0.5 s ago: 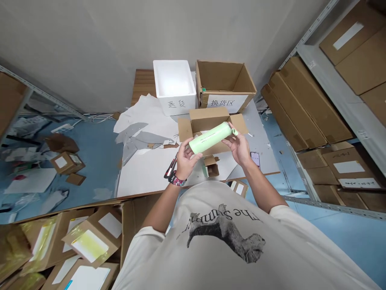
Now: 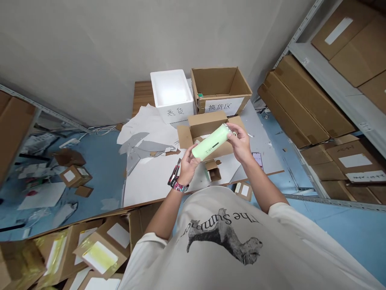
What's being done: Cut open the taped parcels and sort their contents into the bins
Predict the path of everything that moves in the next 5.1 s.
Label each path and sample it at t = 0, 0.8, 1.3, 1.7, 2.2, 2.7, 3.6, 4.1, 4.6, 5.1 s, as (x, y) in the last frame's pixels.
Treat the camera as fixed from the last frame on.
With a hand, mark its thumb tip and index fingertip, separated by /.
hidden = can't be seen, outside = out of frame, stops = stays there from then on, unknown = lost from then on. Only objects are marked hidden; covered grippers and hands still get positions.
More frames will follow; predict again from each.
light green bottle: (211, 142) (211, 146) (219, 149) (221, 158) (220, 169) (223, 167) (212, 171) (214, 168) hidden hidden
left hand: (200, 157)/(197, 146) (199, 158)/(200, 151) (212, 162)/(212, 153) (213, 169)/(210, 156) (215, 185)/(213, 167) (213, 179)/(210, 167) (214, 177)/(209, 168) (207, 173)/(207, 165) (212, 172)/(213, 166) (213, 171)/(215, 165)
right hand: (226, 133)/(226, 125) (224, 135)/(221, 121) (229, 138)/(225, 126) (226, 157)/(226, 141) (226, 168)/(225, 154) (230, 168)/(230, 154) (218, 175)/(212, 168) (218, 170)/(219, 162) (220, 174)/(221, 167) (223, 174)/(222, 166)

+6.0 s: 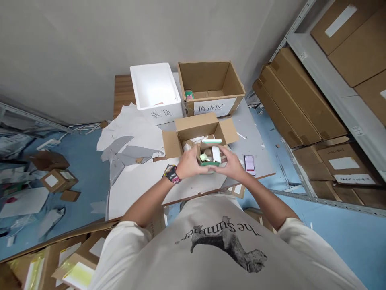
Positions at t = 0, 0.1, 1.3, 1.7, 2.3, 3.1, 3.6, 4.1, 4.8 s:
small green and white product box: (210, 155) (209, 140) (191, 97) (202, 95) hidden hidden hidden hidden hidden
open cardboard shipping box with paper filler: (199, 137) (199, 137) (199, 137) (201, 143) (201, 147) (205, 149) (248, 164) (314, 216) (295, 239)
left hand: (211, 167)/(208, 145) (213, 151)/(209, 128) (187, 99)/(181, 82) (170, 149)/(164, 144) (175, 155)/(175, 153) (178, 158)/(179, 159) (213, 167)/(213, 169) (277, 195)/(273, 194) (275, 215)/(274, 199)
right hand: (210, 167)/(213, 147) (210, 153)/(214, 131) (200, 103)/(196, 97) (231, 135)/(231, 136) (231, 139)/(233, 141) (229, 148)/(230, 151) (281, 180)/(277, 178) (351, 262)/(338, 252) (327, 279)/(328, 273)

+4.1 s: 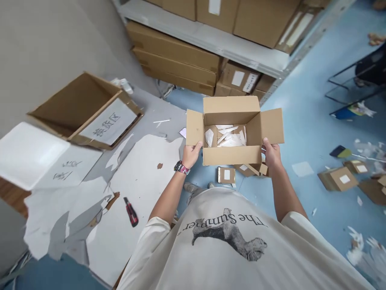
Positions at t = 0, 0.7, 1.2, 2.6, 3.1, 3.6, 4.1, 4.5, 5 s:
open cardboard shipping box with paper filler: (232, 131) (249, 153) (249, 153) hidden hidden hidden hidden hidden hidden
small parcel with yellow tape: outside outside outside outside outside (108, 266) (138, 172) (150, 169) (144, 169)
left hand: (201, 142)/(203, 143) (224, 153)/(220, 142) (173, 173)/(169, 166) outside outside unknown
right hand: (263, 138)/(261, 138) (274, 157)/(276, 152) (203, 143)/(203, 138) outside outside (117, 239)/(113, 236) (154, 160)/(153, 156) (168, 160)/(168, 156) (158, 158)/(160, 156)

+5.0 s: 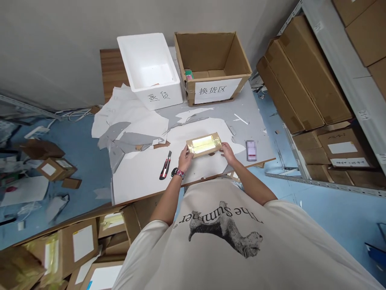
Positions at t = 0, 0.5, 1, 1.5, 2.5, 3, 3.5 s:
small parcel with yellow tape: (204, 145) (206, 162) (204, 152) (207, 149) (201, 155) (203, 153) (201, 151)
left hand: (193, 152)/(189, 144) (192, 161)/(192, 158) (187, 160)/(188, 157) (202, 157)/(202, 149) (184, 157)/(184, 158) (186, 157)/(185, 154) (184, 157)/(184, 158)
right hand: (220, 147)/(219, 145) (219, 159)/(218, 155) (221, 154)/(220, 152) (221, 157)/(220, 154) (217, 147)/(216, 148) (220, 153)/(220, 154) (209, 156)/(205, 147)

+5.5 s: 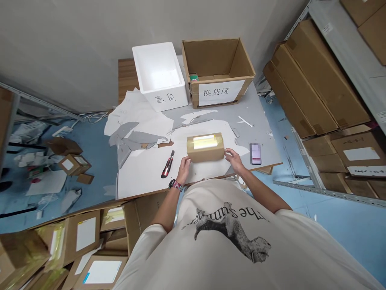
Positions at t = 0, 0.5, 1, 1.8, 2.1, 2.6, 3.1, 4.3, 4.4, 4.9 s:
red and black utility knife: (168, 165) (170, 162) (180, 151) (199, 151) (198, 150) (198, 148) (200, 147) (222, 145) (224, 146) (234, 147)
left hand: (189, 158)/(190, 158) (177, 164)/(173, 161) (179, 146)/(182, 148) (194, 158)/(188, 145) (194, 158)/(187, 145) (195, 158)/(187, 145) (195, 159)/(190, 144) stops
right hand: (225, 156)/(223, 152) (222, 154)/(221, 156) (217, 142)/(216, 140) (203, 155)/(197, 153) (204, 153)/(196, 152) (204, 149)/(197, 151) (206, 149)/(196, 151) (228, 149)/(217, 149) (232, 149)/(220, 149) (242, 151)/(228, 148)

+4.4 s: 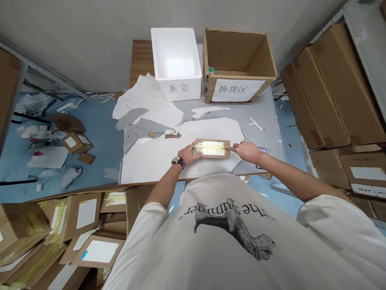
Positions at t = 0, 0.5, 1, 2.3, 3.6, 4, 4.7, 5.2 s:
red and black utility knife: (234, 147) (243, 149) (246, 149) (234, 140) (234, 141) (244, 153) (234, 155) (232, 155)
left hand: (202, 155)/(198, 139) (202, 155)/(198, 139) (202, 154)/(198, 139) (210, 151)/(211, 140) (214, 146)/(216, 139) stops
right hand: (240, 151)/(228, 149) (250, 154)/(236, 149) (257, 155)/(240, 149) (229, 148)/(233, 137) (233, 147)/(232, 141) (246, 158)/(242, 149) (238, 163)/(232, 153) (235, 163)/(231, 152)

